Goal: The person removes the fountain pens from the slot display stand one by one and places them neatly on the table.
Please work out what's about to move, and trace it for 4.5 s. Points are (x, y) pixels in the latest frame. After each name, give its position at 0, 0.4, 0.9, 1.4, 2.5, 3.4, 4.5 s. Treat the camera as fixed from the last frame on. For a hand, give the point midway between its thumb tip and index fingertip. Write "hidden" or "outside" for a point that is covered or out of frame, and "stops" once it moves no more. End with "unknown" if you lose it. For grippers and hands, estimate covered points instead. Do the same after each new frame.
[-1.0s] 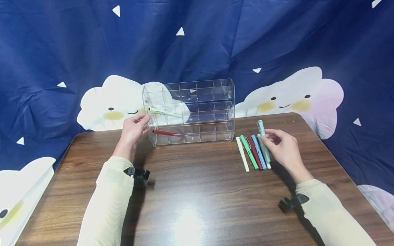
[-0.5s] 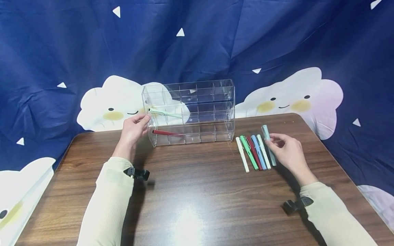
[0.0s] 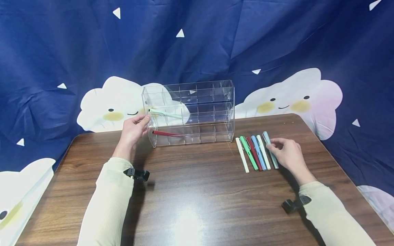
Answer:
right hand: (273, 142) (273, 143) (272, 144) (273, 143) (259, 131) (242, 121) (212, 116)

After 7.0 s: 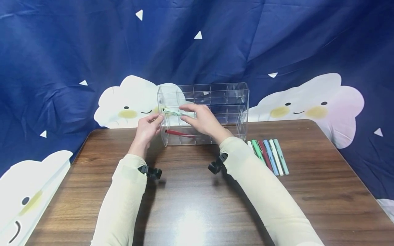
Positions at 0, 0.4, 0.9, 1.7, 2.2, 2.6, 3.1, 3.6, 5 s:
pale mint-green fountain pen: (179, 113) (179, 113) (178, 113) (181, 111) (185, 109) (189, 108) (197, 107) (203, 107) (221, 117)
right hand: (185, 112) (182, 112) (180, 113) (182, 109) (186, 107) (191, 107) (200, 105) (206, 105) (225, 116)

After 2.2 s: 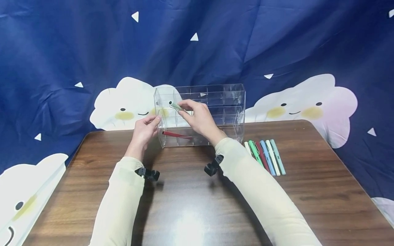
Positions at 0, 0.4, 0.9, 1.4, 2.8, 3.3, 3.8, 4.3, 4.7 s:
pale mint-green fountain pen: (182, 111) (186, 110) (194, 108) (200, 108) (218, 119) (229, 123) (237, 125) (245, 127) (249, 130)
right hand: (183, 108) (188, 108) (197, 106) (203, 106) (222, 117) (233, 121) (240, 122) (249, 124) (252, 127)

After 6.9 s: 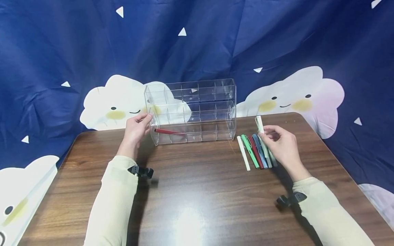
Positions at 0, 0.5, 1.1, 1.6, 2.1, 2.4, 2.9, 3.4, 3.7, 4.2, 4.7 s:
pale mint-green fountain pen: (262, 135) (270, 137) (276, 144) (276, 147) (275, 147) (275, 148) (270, 147) stops
right hand: (266, 131) (274, 133) (280, 139) (279, 141) (278, 141) (278, 141) (278, 136) (266, 133) (256, 131) (242, 131) (226, 129)

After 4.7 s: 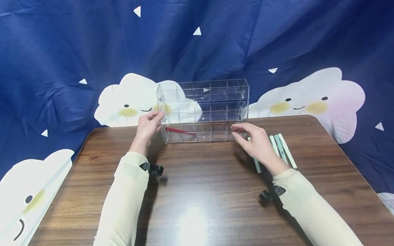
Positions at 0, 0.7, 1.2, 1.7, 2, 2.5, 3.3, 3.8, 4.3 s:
red fountain pen: (181, 131) (181, 131) (181, 131) (181, 131) (181, 131) (180, 130) (181, 129) (184, 127) (187, 123)
right hand: (237, 130) (214, 130) (201, 130) (190, 129) (186, 129) (181, 129) (181, 129) (184, 126) (186, 121)

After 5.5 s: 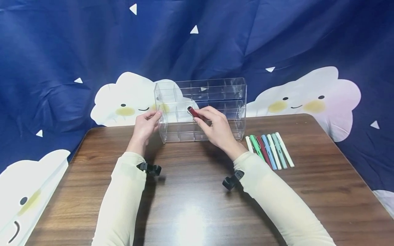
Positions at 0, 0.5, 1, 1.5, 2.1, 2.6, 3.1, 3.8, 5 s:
red fountain pen: (196, 115) (204, 118) (218, 120) (232, 124) (247, 127) (264, 135) (280, 137) (289, 143) (291, 148)
right hand: (198, 115) (207, 118) (221, 121) (235, 124) (251, 127) (267, 129) (282, 130) (292, 133) (293, 138)

